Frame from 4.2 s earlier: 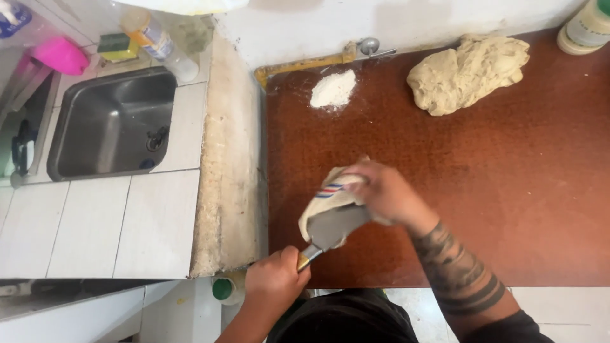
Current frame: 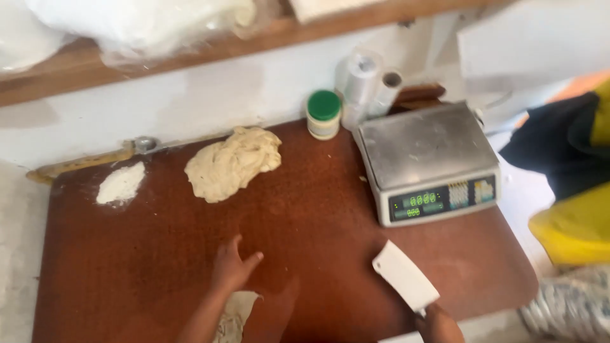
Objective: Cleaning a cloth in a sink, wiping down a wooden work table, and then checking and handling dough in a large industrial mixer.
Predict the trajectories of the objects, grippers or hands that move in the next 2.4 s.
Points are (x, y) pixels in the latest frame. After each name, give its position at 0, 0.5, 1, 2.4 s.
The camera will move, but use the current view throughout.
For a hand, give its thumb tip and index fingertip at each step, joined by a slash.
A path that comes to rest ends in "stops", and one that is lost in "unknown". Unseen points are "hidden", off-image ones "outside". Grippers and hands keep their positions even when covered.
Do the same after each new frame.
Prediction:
large lump of dough: (234, 164) (236, 152) (253, 157) (431, 150)
left hand: (261, 251)/(240, 235) (238, 175)/(207, 146) (246, 169)/(243, 156) unknown

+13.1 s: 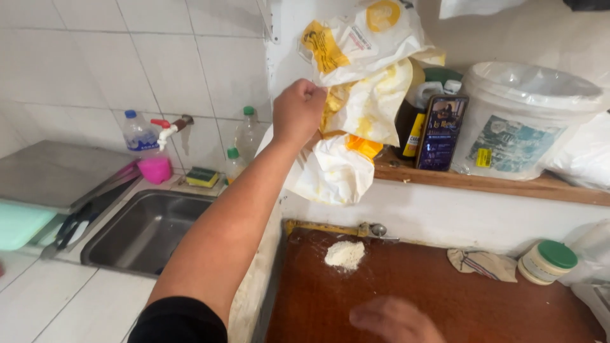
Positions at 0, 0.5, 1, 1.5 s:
white and yellow butter wrapper: (355, 100) (350, 83) (338, 79) (340, 79)
left hand: (324, 93)/(320, 97) (302, 84)/(308, 90) (289, 83)/(300, 85) (287, 81)/(299, 83)
right hand: (364, 335)/(349, 317) (332, 113)/(324, 98) (312, 127)/(323, 98) (318, 118)/(325, 108)

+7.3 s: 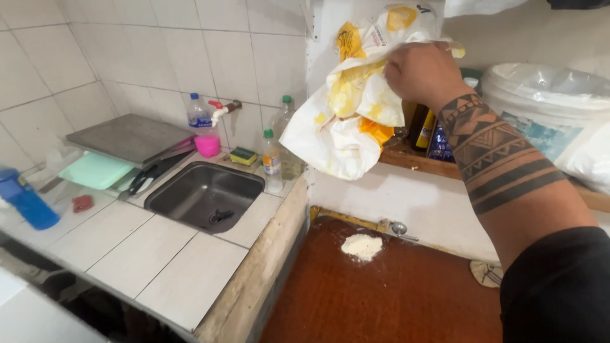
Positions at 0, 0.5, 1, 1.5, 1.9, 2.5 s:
white and yellow butter wrapper: (357, 100) (342, 91) (351, 91) (359, 92) (358, 96) (358, 97)
right hand: (394, 66)/(407, 81) (370, 44)/(388, 61) (359, 54)/(374, 68) (365, 59)/(371, 58) (357, 68)/(369, 59) (366, 77)/(367, 61)

